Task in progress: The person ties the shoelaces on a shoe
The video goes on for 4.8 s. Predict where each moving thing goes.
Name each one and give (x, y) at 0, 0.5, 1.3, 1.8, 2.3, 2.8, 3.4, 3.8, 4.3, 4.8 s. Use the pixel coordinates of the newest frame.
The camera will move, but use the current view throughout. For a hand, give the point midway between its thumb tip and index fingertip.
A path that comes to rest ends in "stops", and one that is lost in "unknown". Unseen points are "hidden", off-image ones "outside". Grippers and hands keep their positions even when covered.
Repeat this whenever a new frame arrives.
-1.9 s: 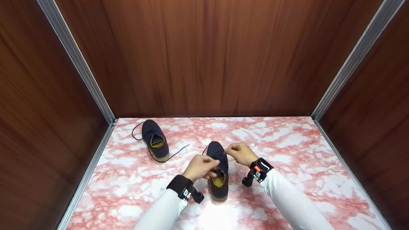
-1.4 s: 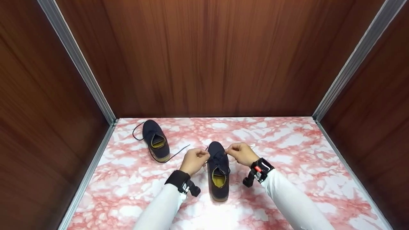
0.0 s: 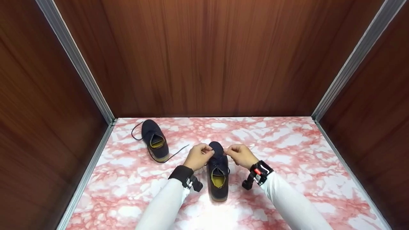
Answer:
left hand: (216, 150) (215, 150) (210, 150) (209, 153) (210, 156) (217, 159) stops
right hand: (228, 151) (222, 164) (224, 164) (227, 163) (229, 163) (231, 162) (230, 162) (229, 161) (223, 159) (220, 159)

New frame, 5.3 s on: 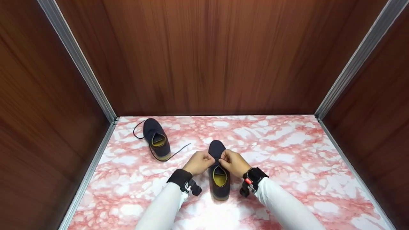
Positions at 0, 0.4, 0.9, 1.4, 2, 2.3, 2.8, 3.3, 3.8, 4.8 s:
right hand: (224, 159) (224, 159) (225, 160) (225, 160) (225, 161) (225, 161) (225, 161) (229, 163) (227, 168) (232, 159)

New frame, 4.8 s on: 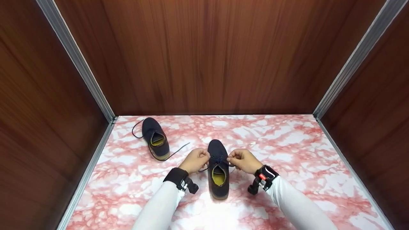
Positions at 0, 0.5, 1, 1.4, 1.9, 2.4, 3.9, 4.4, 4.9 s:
left hand: (212, 155) (206, 155) (205, 157) (211, 153) (210, 158) (210, 155) (204, 160) (203, 161) (202, 164)
right hand: (231, 159) (235, 156) (237, 158) (235, 158) (236, 160) (239, 160) (246, 160) stops

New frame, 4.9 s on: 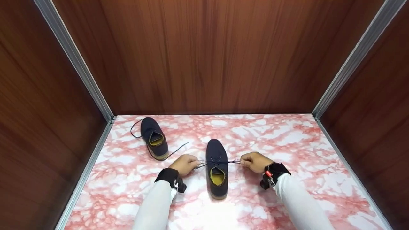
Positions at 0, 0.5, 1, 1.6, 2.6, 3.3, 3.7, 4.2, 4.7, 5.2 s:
navy shoe with yellow lining: (217, 169) (217, 169) (217, 169) (217, 169) (217, 169) (217, 169) (217, 169) (217, 169) (219, 158) (228, 147)
left hand: (201, 163) (204, 165) (205, 165) (204, 164) (205, 159) (198, 156) (208, 167) (215, 169) (218, 159) (225, 150)
right hand: (246, 163) (242, 167) (242, 166) (243, 165) (243, 160) (246, 160) (235, 169) (230, 172) (232, 163) (241, 151)

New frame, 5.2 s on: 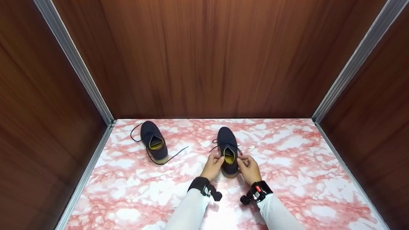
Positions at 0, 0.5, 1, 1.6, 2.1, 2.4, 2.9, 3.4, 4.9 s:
navy shoe with yellow lining: (228, 151) (229, 148) (228, 144) stops
left hand: (225, 155) (228, 155) (228, 155) (227, 156) (226, 156) (225, 156) (221, 159) (211, 166) (154, 145)
right hand: (241, 156) (243, 153) (242, 152) (240, 153) (241, 153) (242, 153) (249, 151) (253, 149) (209, 152)

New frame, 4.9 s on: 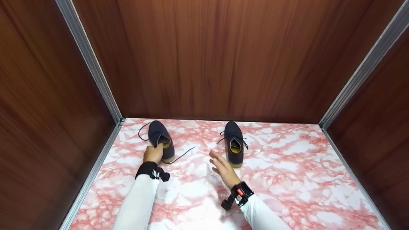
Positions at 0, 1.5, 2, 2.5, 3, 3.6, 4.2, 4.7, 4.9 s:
navy shoe with yellow lining: (162, 141) (188, 154) (195, 155) (205, 154) (211, 166) (211, 174) stops
left hand: (162, 144) (182, 164) (190, 167) (193, 159) (197, 171) (205, 181) stops
right hand: (216, 153) (208, 149) (202, 152) (212, 152) (219, 162) (218, 170) (218, 165) (220, 164) (222, 158)

